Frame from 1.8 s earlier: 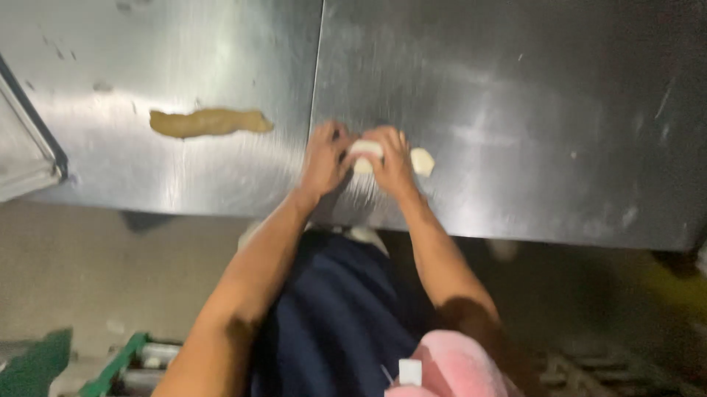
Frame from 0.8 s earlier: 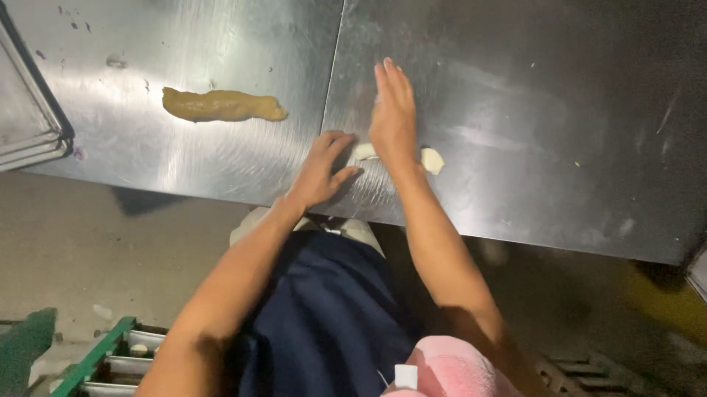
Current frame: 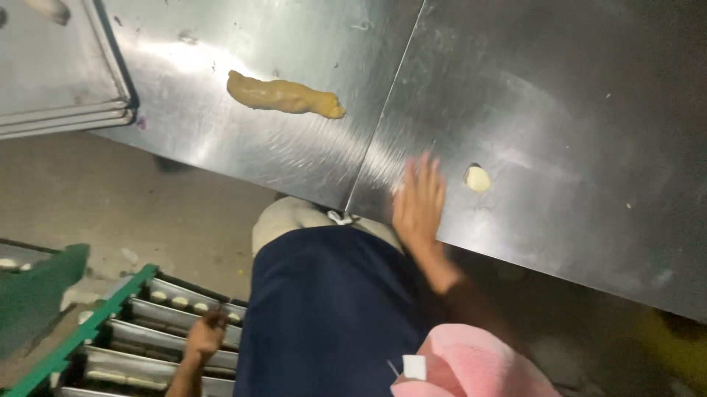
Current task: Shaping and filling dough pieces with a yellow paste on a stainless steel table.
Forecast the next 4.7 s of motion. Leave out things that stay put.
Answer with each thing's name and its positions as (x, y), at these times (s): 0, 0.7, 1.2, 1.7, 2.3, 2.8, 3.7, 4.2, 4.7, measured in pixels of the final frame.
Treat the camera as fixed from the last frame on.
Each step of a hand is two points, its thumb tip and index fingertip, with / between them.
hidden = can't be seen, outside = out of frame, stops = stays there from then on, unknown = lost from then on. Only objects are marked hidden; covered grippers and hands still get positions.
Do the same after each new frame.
white dough piece: (405, 207) (388, 247) (224, 213) outside (78, 40) stops
white dough piece: (477, 178) (477, 178) (477, 178) (477, 178) (477, 178) (477, 178) (396, 141) (408, 129) (408, 129)
yellow paste log: (284, 96) (284, 96) (284, 96) (284, 96) (284, 96) (284, 96) (284, 96) (307, 151) (317, 132)
left hand: (226, 317)/(228, 318) (245, 316)/(237, 296) (150, 224)/(153, 217) (147, 314)/(152, 319) (143, 295)/(149, 295) (122, 230)/(124, 222) (218, 173)/(225, 153) (334, 174)/(340, 141) (347, 116)/(350, 79)
right hand: (401, 189)/(413, 159) (389, 243)/(392, 224) (276, 184)/(265, 167) outside (134, 111)/(127, 92) (456, 213)/(489, 215) (389, 146)/(403, 129) (342, 173)/(349, 148) (348, 127)/(358, 101)

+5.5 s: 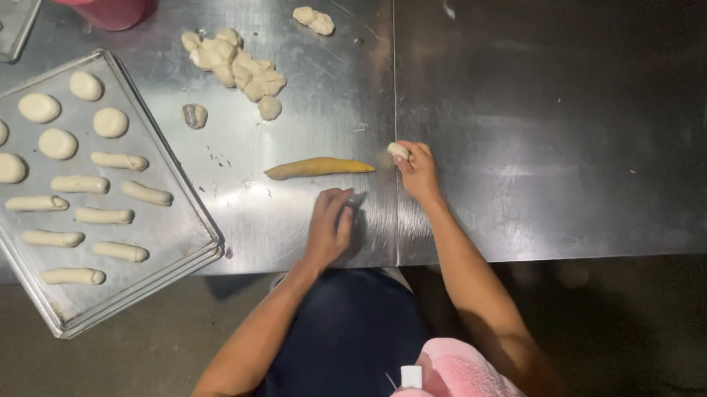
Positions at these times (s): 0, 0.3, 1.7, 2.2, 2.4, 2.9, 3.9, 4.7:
white dough piece: (399, 151) (402, 202) (268, 247) (354, 190) (375, 193) (401, 200) (409, 191) (407, 211)
small piece of yellow paste: hidden hidden hidden (367, 186) (382, 196) (403, 198) hidden hidden
left hand: (346, 210)/(348, 187) (402, 206)/(398, 188) (262, 247)/(275, 237) (343, 186)/(359, 185) (385, 199)/(390, 184) (401, 204)/(403, 188) (403, 207)/(408, 199) (410, 248)/(415, 232)
right hand: (395, 164)/(395, 148) (417, 206)/(400, 194) (345, 155)/(344, 144) (367, 194)/(370, 176) (384, 204)/(381, 185) (407, 202)/(409, 189) (413, 201)/(412, 195) (404, 162)/(403, 138)

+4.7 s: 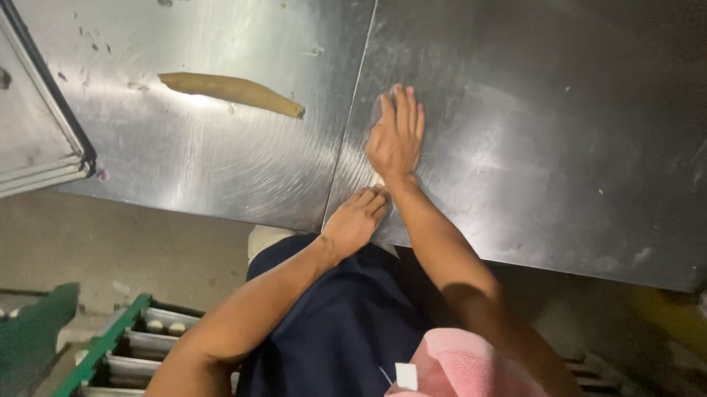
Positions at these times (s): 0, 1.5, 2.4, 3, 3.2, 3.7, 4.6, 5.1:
white dough piece: (378, 180) (378, 160) (381, 150) (382, 157) (385, 149) (380, 169) (393, 172) (398, 173)
left hand: (376, 220)/(382, 203) (374, 153)/(375, 132) (373, 152)/(378, 131) (375, 163)/(377, 143) (374, 157)/(378, 140) (372, 170)/(376, 152) (213, 255)/(216, 244) (203, 343)/(210, 338)
right hand: (382, 123)/(385, 95) (378, 152)/(387, 140) (383, 149)/(385, 134) (380, 160)/(385, 149) (381, 151)/(387, 137) (377, 175)/(382, 162) (408, 149)/(423, 122) (416, 148)/(425, 120)

